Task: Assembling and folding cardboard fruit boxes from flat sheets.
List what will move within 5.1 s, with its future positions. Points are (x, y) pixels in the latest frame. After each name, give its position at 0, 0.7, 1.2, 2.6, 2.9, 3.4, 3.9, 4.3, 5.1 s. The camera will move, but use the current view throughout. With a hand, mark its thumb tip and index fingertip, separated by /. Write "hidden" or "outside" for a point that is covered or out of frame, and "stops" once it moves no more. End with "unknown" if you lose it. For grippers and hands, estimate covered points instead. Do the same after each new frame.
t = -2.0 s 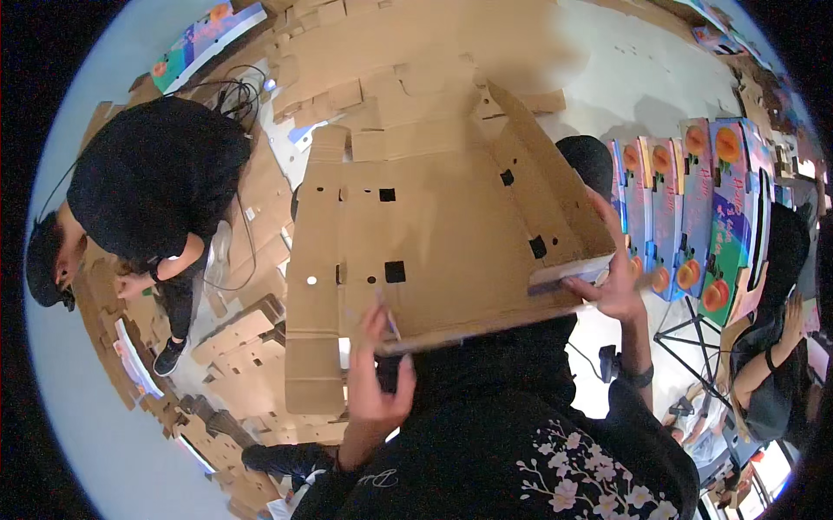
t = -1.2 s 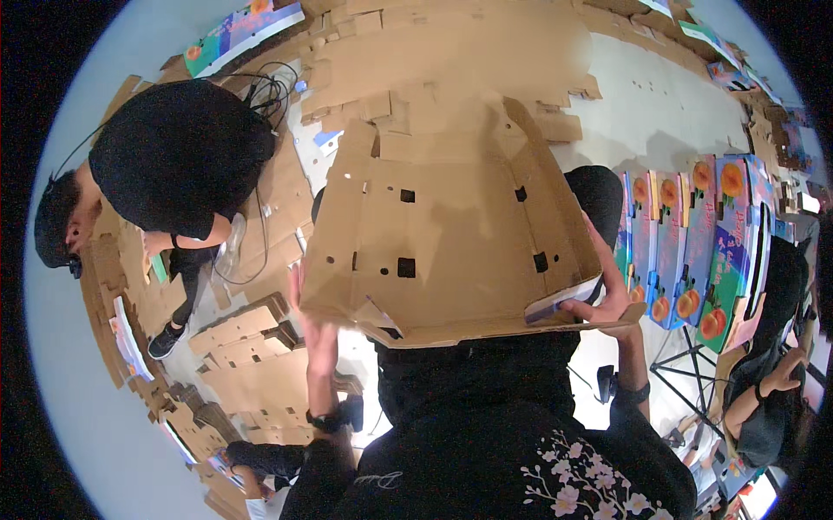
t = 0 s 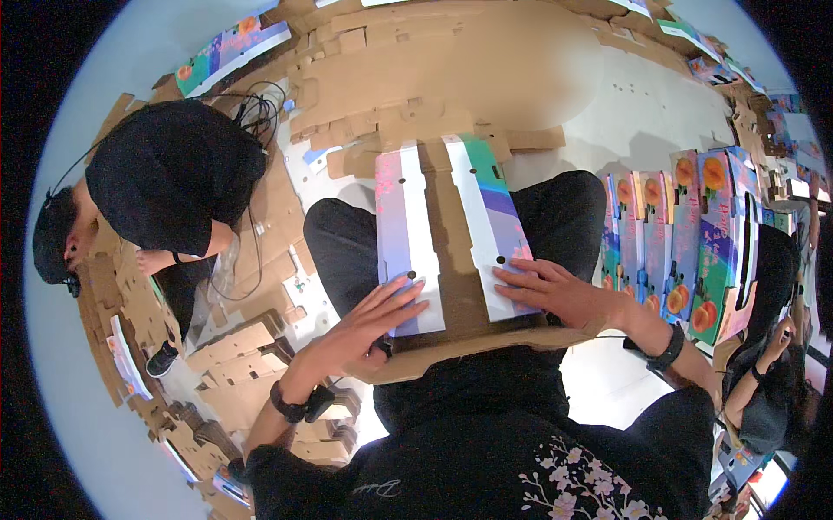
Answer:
printed cardboard fruit box: (452, 247) (452, 243) (450, 242) (456, 233) (457, 230) (449, 173) (404, 204) (398, 265) (349, 131)
left hand: (374, 354)/(426, 306) (396, 288)/(374, 264) (395, 285)/(366, 253) (389, 247)/(395, 240) (393, 246)/(386, 225) (367, 233)/(354, 211) (279, 249)/(173, 106) (276, 313)/(269, 217) (184, 180)/(202, 121)
right hand: (533, 340)/(504, 288) (544, 245)/(534, 234) (528, 245)/(521, 228) (531, 228)/(526, 216) (525, 222)/(520, 213) (522, 229)/(544, 176) (550, 311)/(563, 260) (541, 327)/(542, 277) (470, 307)/(467, 251)

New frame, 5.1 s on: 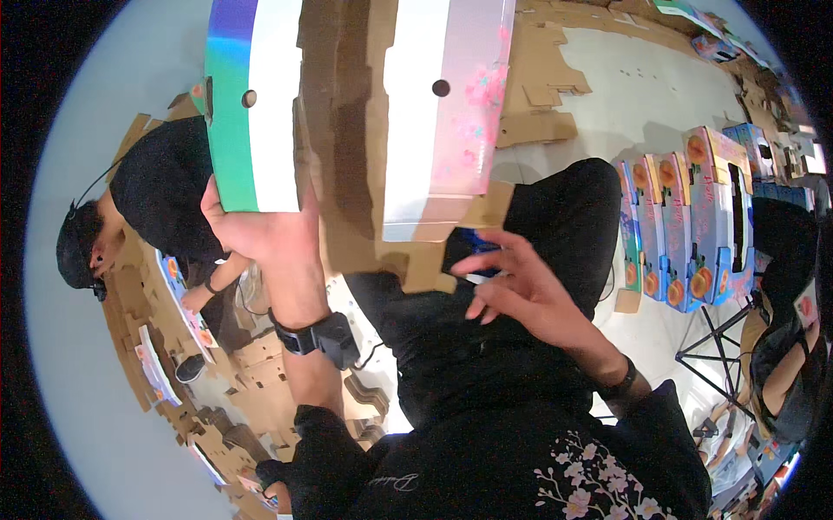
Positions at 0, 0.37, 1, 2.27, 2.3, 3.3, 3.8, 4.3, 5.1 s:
printed cardboard fruit box: (358, 130) (389, 155) (460, 234) (464, 251) (465, 252) (464, 233) (457, 214) (468, 234) (473, 229)
left hand: (208, 183)/(221, 129) (258, 167)/(274, 125) (342, 198)/(364, 164) (391, 316)/(359, 293) (395, 318)/(363, 293) (436, 299)/(375, 253) (430, 272)/(398, 236) (420, 304)/(405, 270) (419, 299)/(403, 249)
right hand: (484, 291)/(480, 238) (470, 240)/(444, 228) (523, 204)/(514, 170) (571, 271)/(579, 238) (566, 276)/(575, 240) (523, 281)/(529, 225) (515, 261)/(533, 248) (542, 281)/(558, 264) (550, 281)/(542, 253)

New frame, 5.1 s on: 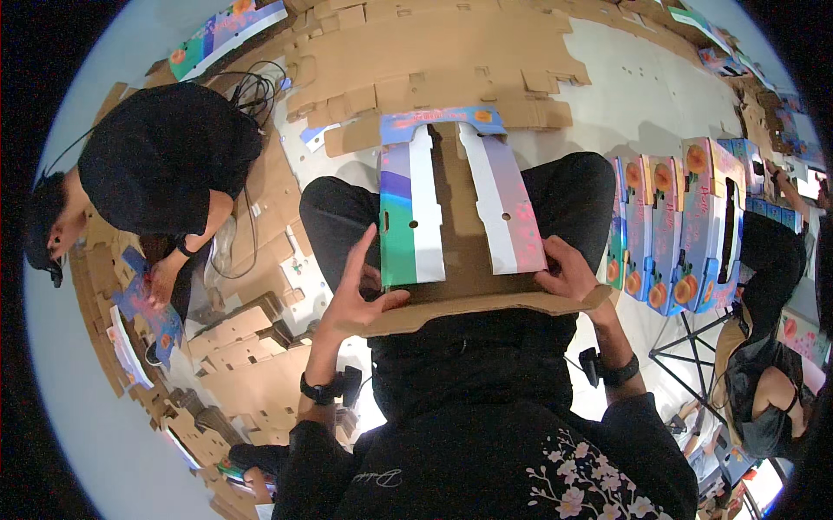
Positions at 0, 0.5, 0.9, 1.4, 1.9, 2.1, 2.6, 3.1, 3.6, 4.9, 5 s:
printed cardboard fruit box: (459, 216) (460, 202) (460, 199) (461, 200) (461, 199) (461, 201) (461, 200) (460, 200) (441, 155) (435, 164) (435, 164)
left hand: (398, 289)/(383, 233) (400, 276)/(391, 236) (396, 201)/(380, 190) (384, 193)/(388, 195) (378, 190)/(391, 186) (387, 198)/(390, 188) (382, 186)/(393, 185) (387, 193)/(394, 191) (355, 217)/(332, 183) (511, 260)/(538, 268) (509, 258)/(536, 266)
right hand: (537, 276)/(530, 245) (545, 270)/(543, 215) (529, 199)/(530, 183) (526, 193)/(526, 190) (530, 192)/(528, 190) (529, 193)/(527, 189) (528, 192)/(527, 188) (519, 192)/(511, 196) (535, 224)/(554, 168) (535, 306)/(566, 223) (535, 307)/(567, 224)

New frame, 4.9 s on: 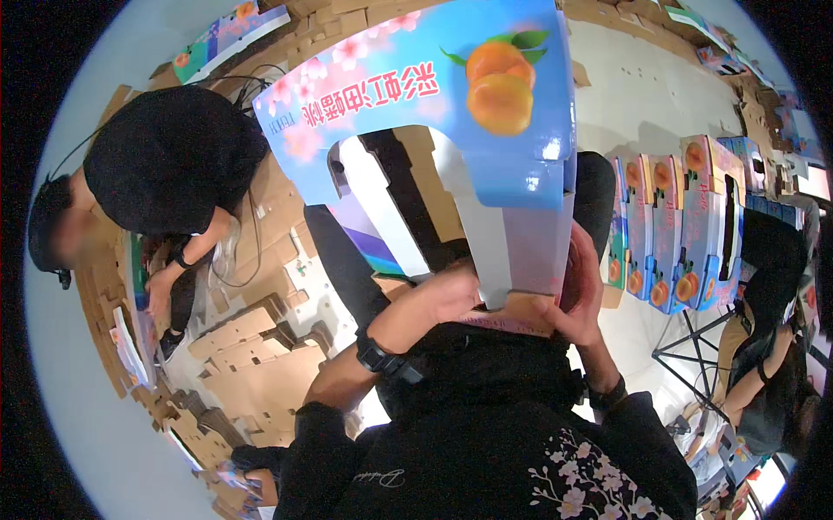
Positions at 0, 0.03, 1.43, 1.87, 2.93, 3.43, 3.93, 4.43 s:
printed cardboard fruit box: (436, 162) (436, 163) (423, 119) (671, 136) (719, 215) (728, 223) stops
left hand: (512, 258)/(539, 266) (510, 256)/(537, 264) (334, 181)/(328, 144) (532, 237)/(520, 184) (374, 270)/(377, 265) (365, 289)/(367, 281) (332, 323)/(313, 281) (448, 294)/(374, 230)
right hand: (536, 302)/(566, 220) (536, 303)/(566, 221) (549, 268)/(612, 199) (672, 267)/(735, 227) (714, 234)/(739, 241) (736, 239)/(761, 235) (631, 217)/(636, 181) (646, 235)/(647, 195)

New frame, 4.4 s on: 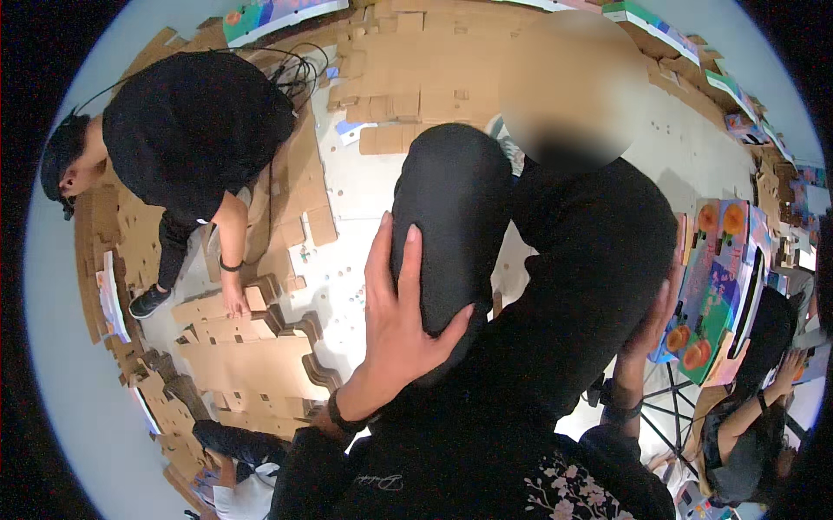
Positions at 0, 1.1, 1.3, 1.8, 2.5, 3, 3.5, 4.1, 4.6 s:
printed cardboard fruit box: (469, 78) (469, 78) (469, 78) (474, 70) (490, 83) (505, 154) (730, 214) (716, 278) (643, 219)
left hand: (462, 307)/(410, 228) (404, 328)/(320, 277) (410, 338)/(334, 285) (425, 329)/(368, 275) (297, 183)/(301, 165) (227, 201)/(238, 180) (384, 405)/(383, 401) (352, 396)/(365, 372) (396, 406)/(386, 388)
right hand: (656, 282)/(661, 246) (529, 172)/(518, 175) (523, 164)/(514, 168) (519, 139)/(510, 143) (679, 119)/(655, 106) (658, 176)/(647, 169) (703, 221)/(688, 183) (701, 299)/(686, 270) (691, 369)/(686, 294)

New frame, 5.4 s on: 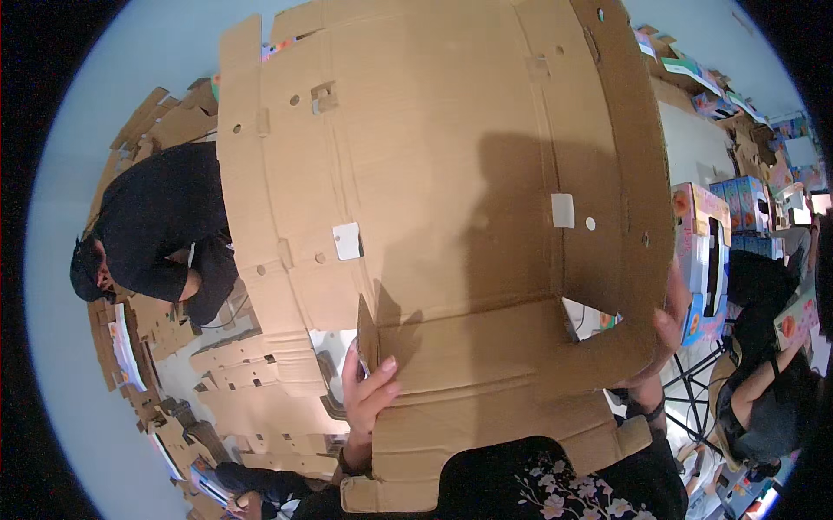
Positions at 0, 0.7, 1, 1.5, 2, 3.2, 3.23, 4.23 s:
printed cardboard fruit box: (442, 234) (444, 226) (443, 223) (469, 214) (463, 232) (468, 224) (469, 223) (477, 219)
left hand: (392, 393)/(390, 378) (240, 390)/(250, 359) (279, 389)/(267, 362) (395, 374)/(418, 358) (392, 426)/(416, 384) (350, 386)/(322, 321) (343, 383)/(327, 318) (331, 346)/(357, 310)
right hand: (639, 328)/(655, 271) (603, 309)/(640, 263) (567, 342)/(622, 270) (572, 360)/(539, 334) (582, 396)/(559, 372) (622, 338)/(611, 284) (623, 338)/(610, 284) (604, 316)/(597, 283)

